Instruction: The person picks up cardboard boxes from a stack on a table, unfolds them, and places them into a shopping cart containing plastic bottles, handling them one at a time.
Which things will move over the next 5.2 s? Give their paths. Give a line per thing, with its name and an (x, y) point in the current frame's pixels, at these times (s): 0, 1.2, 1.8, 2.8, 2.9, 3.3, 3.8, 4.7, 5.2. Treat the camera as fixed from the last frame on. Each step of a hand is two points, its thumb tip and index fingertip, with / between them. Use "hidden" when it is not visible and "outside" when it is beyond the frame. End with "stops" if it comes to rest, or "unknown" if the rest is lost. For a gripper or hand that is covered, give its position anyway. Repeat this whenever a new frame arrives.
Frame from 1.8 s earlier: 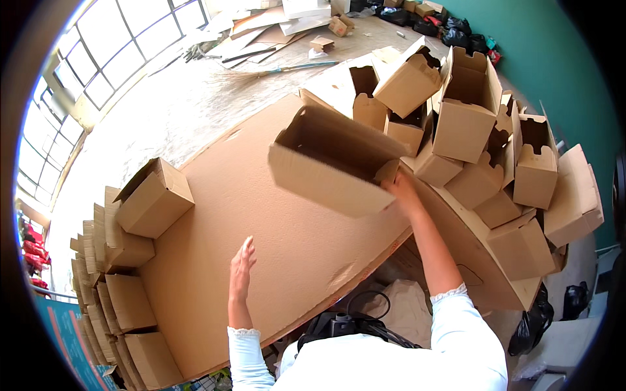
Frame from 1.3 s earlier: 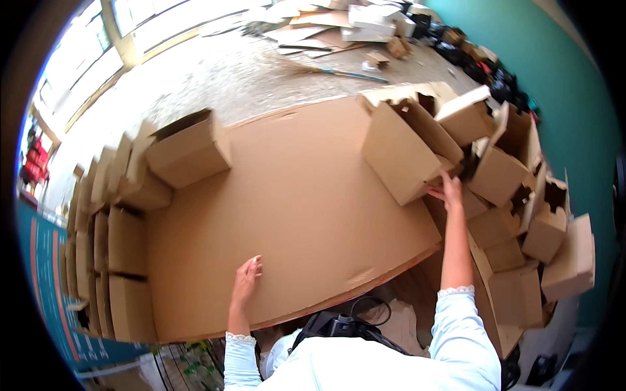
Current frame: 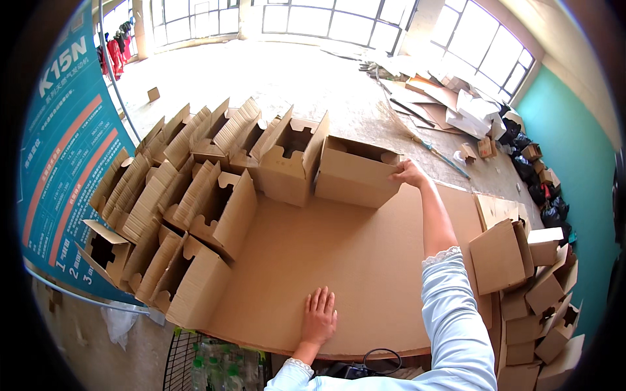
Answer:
open brown cardboard box: (357, 172) (404, 301) (372, 347) outside outside outside outside (496, 308) (513, 311)
left hand: (336, 313)/(333, 295) (352, 331)/(358, 293) (333, 380)/(325, 364) outside outside outside outside (428, 340)/(432, 319) (460, 316)/(467, 294)
right hand: (390, 178)/(397, 176) (415, 345)/(417, 319) (407, 339)/(402, 326) (218, 377)/(243, 376) (212, 371)/(237, 376) (214, 383)/outside outside (455, 349)/(463, 339) (463, 350)/(469, 347)

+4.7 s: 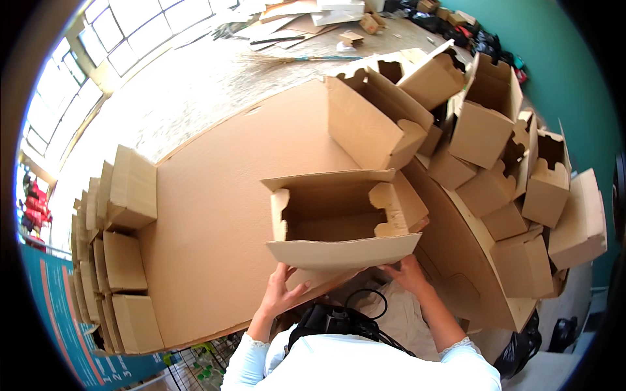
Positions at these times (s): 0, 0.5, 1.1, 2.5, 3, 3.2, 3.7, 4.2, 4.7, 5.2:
open brown cardboard box: (342, 219) (416, 196) (392, 176) (177, 333) stops
open brown cardboard box: (122, 261) (122, 261) (122, 261) (137, 323) (180, 333) (199, 325) (202, 322) outside outside outside
left hand: (308, 282)/(300, 255) (357, 227)/(350, 195) (341, 208)/(327, 187) (173, 363)/(168, 360) (214, 349)/(174, 330) (232, 343)/(191, 325) (235, 353)/(208, 336) outside outside outside
right hand: (381, 268)/(384, 252) (405, 258)/(415, 250) (399, 240)/(411, 245) (139, 310)/(138, 307) (212, 326)/(213, 322) (240, 310)/(214, 291) (255, 304)/(234, 291) (204, 389)/(203, 367) outside outside/(188, 383)

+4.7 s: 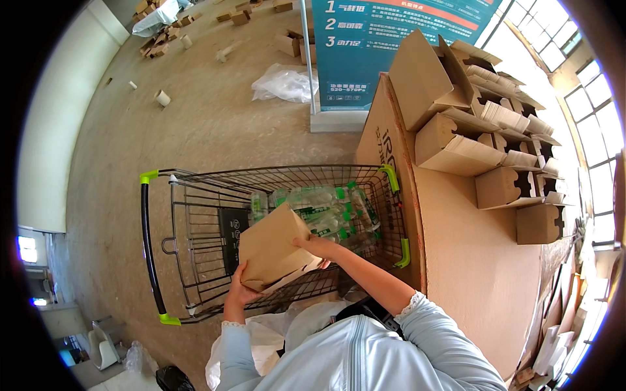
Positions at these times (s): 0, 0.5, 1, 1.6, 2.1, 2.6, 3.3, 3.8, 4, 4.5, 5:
open brown cardboard box: (279, 249) (324, 237) (488, 341) (484, 384) (493, 386) stops
open brown cardboard box: (458, 143) (458, 143) (458, 143) (458, 143) (458, 143) (458, 143) (460, 149) (466, 225) (461, 274) (450, 314) (386, 263)
clear plastic bottle with green label: hidden hidden hidden hidden hidden hidden (451, 146) (451, 226) (446, 268) (436, 310) hidden
left hand: (244, 262)/(260, 262) (274, 267)/(273, 240) (450, 321)/(465, 308) (442, 360)/(459, 349) (430, 310)/(441, 292) (411, 179)/(402, 151) (426, 172)/(421, 131) (419, 240)/(429, 198) (417, 276)/(430, 239) (410, 325)/(427, 283) (344, 268)/(342, 252)
right hand: (291, 241)/(309, 238) (360, 287)/(377, 231) (453, 367)/(485, 366) (455, 384)/outside (475, 378)/outside (486, 335)/(499, 335) (462, 177)/(477, 163) (448, 263)/(468, 249) (442, 307)/(460, 291) (434, 333)/(444, 317) (406, 286)/(417, 258)

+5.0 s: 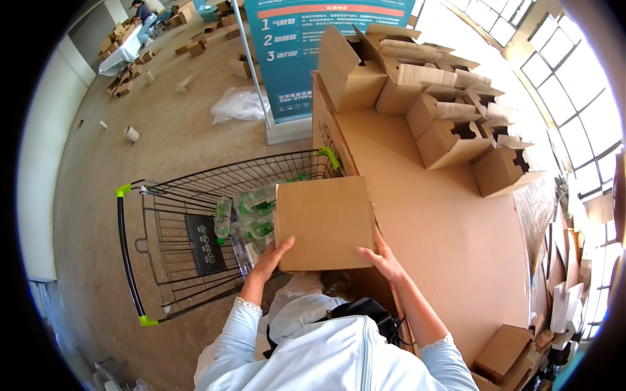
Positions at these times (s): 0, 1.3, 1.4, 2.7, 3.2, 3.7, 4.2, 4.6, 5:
open brown cardboard box: (325, 223) (439, 249) (448, 255) (490, 347) stops
open brown cardboard box: (453, 143) (453, 143) (453, 143) (452, 142) (449, 149) (439, 185) (414, 239) (350, 238) (300, 229)
left hand: (291, 240)/(293, 230) (376, 246)/(385, 217) (386, 250)/(397, 222) (433, 168)/(417, 131) (428, 173)/(417, 137) (410, 202)/(414, 160) (373, 267)/(379, 221) (313, 262)/(315, 244) (267, 240)/(280, 244)
right hand: (358, 249)/(367, 223) (420, 303)/(462, 274) (426, 306)/(468, 283) (456, 320)/(454, 319) (484, 157)/(476, 157) (472, 213)/(467, 209) (413, 276)/(417, 260) (378, 268)/(388, 237) (334, 231)/(339, 231)

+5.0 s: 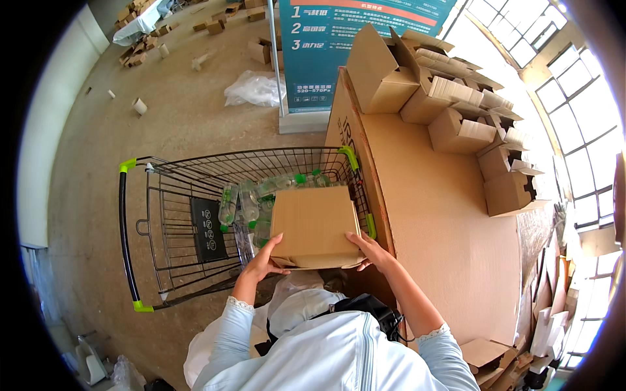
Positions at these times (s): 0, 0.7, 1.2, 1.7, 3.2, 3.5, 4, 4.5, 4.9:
open brown cardboard box: (486, 358) (486, 358) (486, 358) (486, 358) (486, 358) (473, 368) (478, 364) (490, 351) (490, 351)
open brown cardboard box: (315, 228) (303, 226) (312, 239) (409, 256) outside outside outside outside outside
left hand: (279, 235)/(289, 239) (263, 239)/(275, 251) (260, 247)/(275, 258) (333, 270)/(336, 252) (427, 358)/(450, 359) (441, 360)/(469, 349) (459, 360)/(481, 342) (457, 328)/(471, 311) (451, 265)/(459, 246)
right hand: (349, 233)/(351, 232) (335, 231)/(333, 238) (341, 239)/(334, 242) (386, 302)/(432, 261) (378, 390)/outside outside (393, 389)/outside outside (411, 385)/outside

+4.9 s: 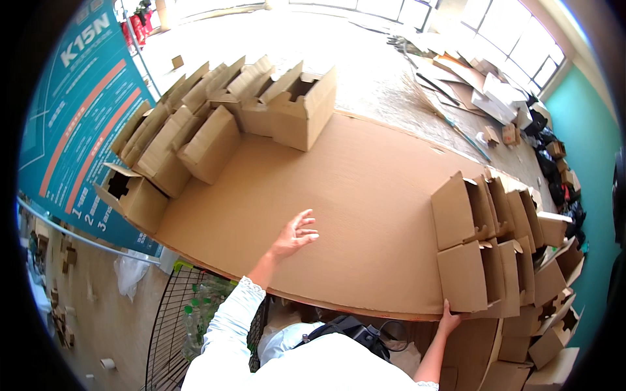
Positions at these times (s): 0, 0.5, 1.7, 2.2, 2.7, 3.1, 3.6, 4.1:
open brown cardboard box: (208, 144) (212, 141) (250, 233) (214, 287) (220, 340) (191, 327) (294, 246) (562, 248)
left hand: (316, 235)/(309, 211) (207, 151)/(198, 144) (242, 282)/(204, 247) (211, 324)/(204, 309) (199, 359)/(220, 355) (189, 363)/(196, 350) (246, 279)/(245, 257) (365, 269)/(368, 252)
right hand: (445, 301)/(465, 304) (417, 305)/(416, 303) (283, 245)/(275, 226) (247, 286)/(239, 260) (220, 317)/(248, 326) (215, 330)/(214, 296) (334, 303)/(363, 243) (538, 283)/(567, 277)

